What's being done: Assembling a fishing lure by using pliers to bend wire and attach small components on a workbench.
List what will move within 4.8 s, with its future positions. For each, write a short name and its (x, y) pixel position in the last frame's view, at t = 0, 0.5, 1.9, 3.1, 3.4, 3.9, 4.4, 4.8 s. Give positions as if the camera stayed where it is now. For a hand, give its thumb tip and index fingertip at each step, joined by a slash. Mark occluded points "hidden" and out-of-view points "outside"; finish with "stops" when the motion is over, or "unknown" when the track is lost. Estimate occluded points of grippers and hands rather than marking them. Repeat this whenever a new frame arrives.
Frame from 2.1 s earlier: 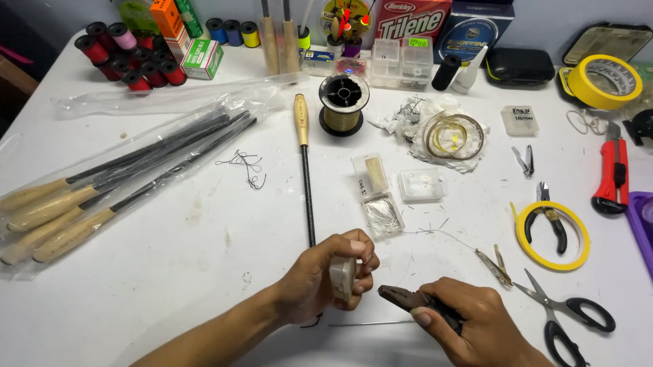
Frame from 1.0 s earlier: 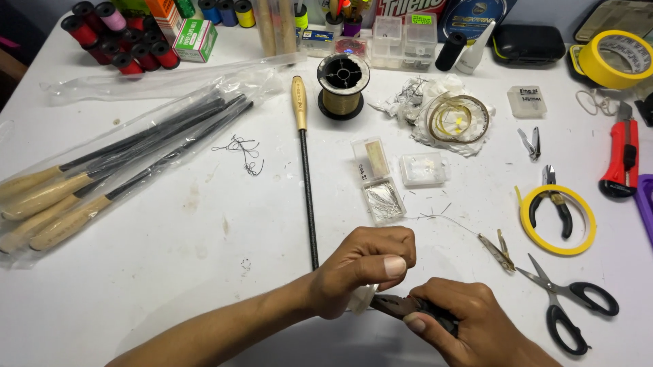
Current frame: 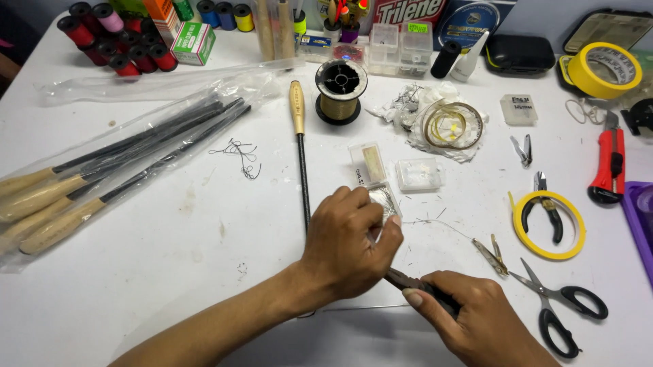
black-handled combination pliers: (420, 288) (450, 258) (443, 278) (461, 268) (460, 266) (459, 265) (454, 274) (455, 270)
left hand: (395, 220)/(369, 241) (375, 245)/(359, 257) (416, 256)/(416, 239) (414, 249)/(418, 243) (414, 248)/(417, 243) (414, 246)/(417, 240) (411, 257)/(416, 249) (413, 256)/(416, 246)
right hand: (412, 297)/(418, 298) (447, 265)/(443, 266) (431, 292)/(449, 319) (434, 261)/(469, 280) (440, 260)/(472, 283) (446, 256)/(473, 286) (431, 277)/(454, 281) (433, 274)/(454, 278)

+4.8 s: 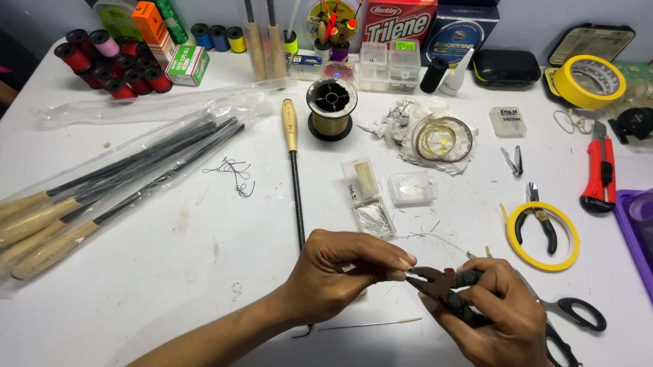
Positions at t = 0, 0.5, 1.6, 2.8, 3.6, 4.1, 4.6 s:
black-handled combination pliers: (448, 287) (449, 283) (448, 279) (442, 278) (437, 273) (425, 277) (420, 273)
left hand: (403, 277)/(404, 266) (402, 269)/(404, 260) (399, 263)/(401, 257) (385, 250)/(395, 251) (338, 225)/(341, 223) (352, 222)/(353, 219) (389, 311)/(384, 315)
right hand: (427, 292)/(447, 296) (432, 278)/(460, 294) (438, 273)/(466, 299) (432, 283)/(455, 288) (429, 281)/(456, 294) (421, 293)/(445, 291) (419, 293)/(437, 282)

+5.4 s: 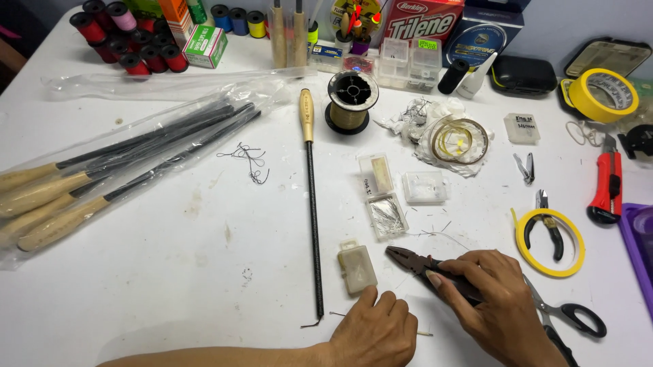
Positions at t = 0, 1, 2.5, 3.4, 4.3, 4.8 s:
thin metal wire with pale tip: (422, 333) (422, 333) (422, 333) (336, 344) hidden hidden
left hand: (398, 321)/(393, 330) (401, 329)/(396, 333) (404, 324)/(404, 338) (391, 326)/(398, 328) (394, 344)/(396, 347) (397, 342)/(396, 348)
right hand: (435, 278)/(444, 268) (380, 215)/(388, 218) (394, 211)/(394, 211) (458, 243)/(442, 237) (469, 261)/(462, 251) (465, 269)/(462, 261)

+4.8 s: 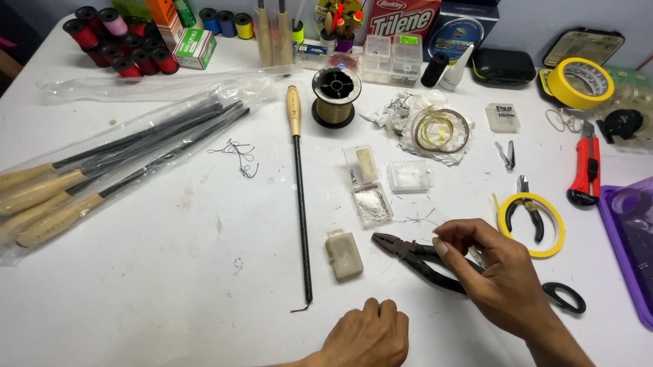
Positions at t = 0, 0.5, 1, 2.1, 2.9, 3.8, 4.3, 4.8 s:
thin metal wire with pale tip: hidden hidden hidden (408, 262) (417, 269) (412, 275) stops
left hand: (384, 325)/(383, 331) (378, 309)/(383, 317) (365, 307)/(373, 313) (397, 277)/(402, 262) (396, 282)/(408, 265) (403, 284)/(420, 272) (397, 282)/(413, 271) (396, 283)/(412, 269)
right hand: (441, 247)/(438, 240) (443, 254)/(443, 248) (439, 253)/(439, 245) (435, 268)/(443, 270) (418, 276)/(431, 282) (446, 267)/(459, 267) (442, 263)/(454, 263) (441, 263)/(453, 261)

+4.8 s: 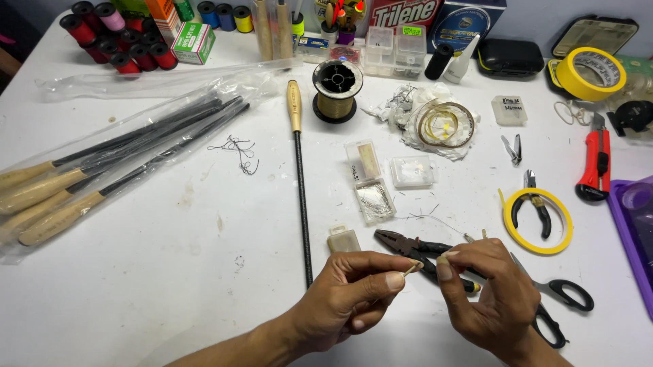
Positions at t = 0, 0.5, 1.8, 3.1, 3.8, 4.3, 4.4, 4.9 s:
thin metal wire with pale tip: (410, 270) (432, 292) (430, 286) (422, 271) (420, 272) (420, 269) (416, 261) (402, 244)
left hand: (398, 281)/(414, 267) (402, 302)/(427, 290) (399, 294)/(425, 283) (393, 282)/(416, 268) (396, 282)/(416, 271) (397, 278)/(412, 267) (390, 271)/(405, 256) (381, 258)/(395, 243)
right hand: (444, 260)/(456, 258) (453, 281)/(434, 254) (429, 293)/(421, 266) (427, 278)/(418, 272) (429, 276)/(416, 280) (432, 273)/(424, 281) (440, 266)/(432, 270) (420, 275)/(425, 243)

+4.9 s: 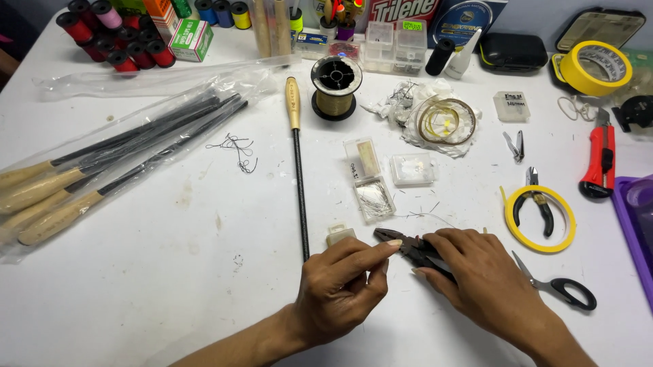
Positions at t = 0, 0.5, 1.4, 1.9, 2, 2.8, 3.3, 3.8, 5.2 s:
black-handled combination pliers: (419, 252) (420, 251) (456, 271) (450, 273) (450, 274) (445, 276) (446, 279) (450, 275) (444, 290)
thin metal wire with pale tip: (401, 245) (401, 244) (400, 257) (404, 263) (404, 262) (401, 259) (404, 262) (400, 258) (392, 275)
left hand: (380, 258)/(394, 244) (382, 258)/(394, 243) (382, 269)/(391, 255) (383, 273)/(395, 259) (383, 272)/(395, 258) (382, 270)/(393, 258) (380, 272)/(394, 260) (378, 259)/(396, 257) (378, 275)/(386, 274)
right hand: (420, 274)/(426, 242) (422, 270)/(424, 250) (437, 283)/(474, 285) (435, 293)/(474, 299) (435, 294)/(473, 300) (430, 295)/(455, 295) (431, 296)/(466, 298) (459, 266)/(490, 290) (442, 280)/(478, 305)

